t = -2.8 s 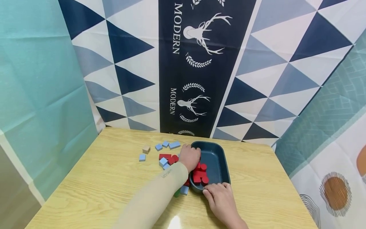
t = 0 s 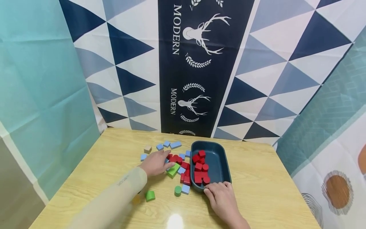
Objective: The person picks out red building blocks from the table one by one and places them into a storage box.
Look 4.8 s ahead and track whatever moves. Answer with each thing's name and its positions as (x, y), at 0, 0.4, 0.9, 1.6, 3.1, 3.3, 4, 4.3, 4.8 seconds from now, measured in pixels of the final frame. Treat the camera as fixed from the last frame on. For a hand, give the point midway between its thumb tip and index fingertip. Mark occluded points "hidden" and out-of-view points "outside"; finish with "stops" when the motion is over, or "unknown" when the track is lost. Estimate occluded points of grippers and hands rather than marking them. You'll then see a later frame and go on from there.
long red rectangular block: (170, 156) (164, 155) (148, 164) hidden (212, 173) (214, 176) stops
left hand: (179, 158) (171, 155) (155, 169) (189, 164) (217, 172) (219, 176) (217, 178) (218, 176) (189, 148)

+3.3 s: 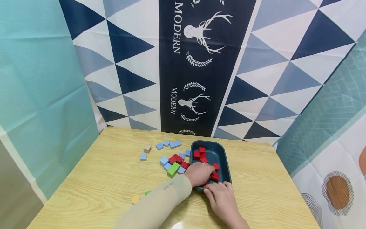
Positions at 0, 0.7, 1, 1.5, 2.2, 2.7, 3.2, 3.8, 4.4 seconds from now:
red cylinder block: (176, 156) (176, 156) (176, 156) hidden hidden (169, 166) (176, 152) hidden hidden
left hand: (219, 176) (217, 178) (218, 176) (189, 148) (181, 160) (177, 167) (185, 155) (209, 165) (208, 165)

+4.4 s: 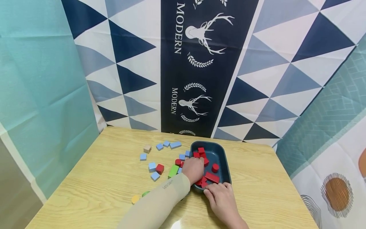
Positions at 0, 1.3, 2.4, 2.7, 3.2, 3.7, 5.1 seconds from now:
red cylinder block: (178, 162) (178, 162) hidden hidden (196, 156) hidden hidden
left hand: (208, 165) (210, 163) (189, 161) (188, 155) (205, 154) (208, 162) (207, 161)

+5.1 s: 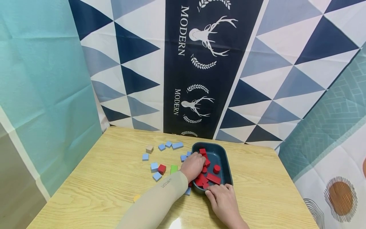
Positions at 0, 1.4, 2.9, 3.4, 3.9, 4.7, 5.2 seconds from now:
left hand: (209, 163) (170, 171) (206, 167) (205, 163) stops

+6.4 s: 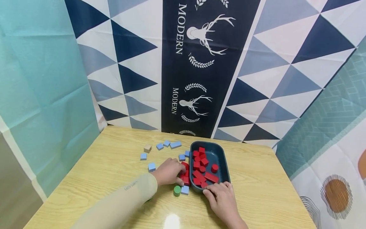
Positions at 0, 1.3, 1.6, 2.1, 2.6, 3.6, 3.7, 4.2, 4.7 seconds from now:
small red block: (182, 177) hidden hidden hidden (200, 169) stops
left hand: (190, 180) (204, 167) (204, 166) (205, 170) (203, 169) (199, 154) (191, 151) (184, 160) (190, 166)

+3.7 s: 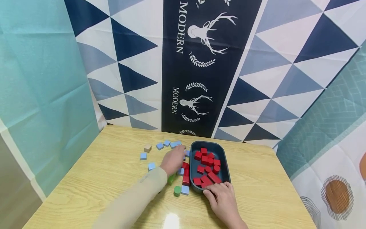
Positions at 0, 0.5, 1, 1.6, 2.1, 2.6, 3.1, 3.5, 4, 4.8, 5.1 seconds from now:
red cube block: (185, 165) (185, 165) (186, 166) (174, 165) (174, 164) (174, 158) hidden hidden hidden (197, 163) (197, 163)
left hand: (192, 151) (184, 160) (191, 166) (179, 168) (178, 168) (180, 160) (207, 160) (204, 160) (205, 164) (190, 160) (188, 163)

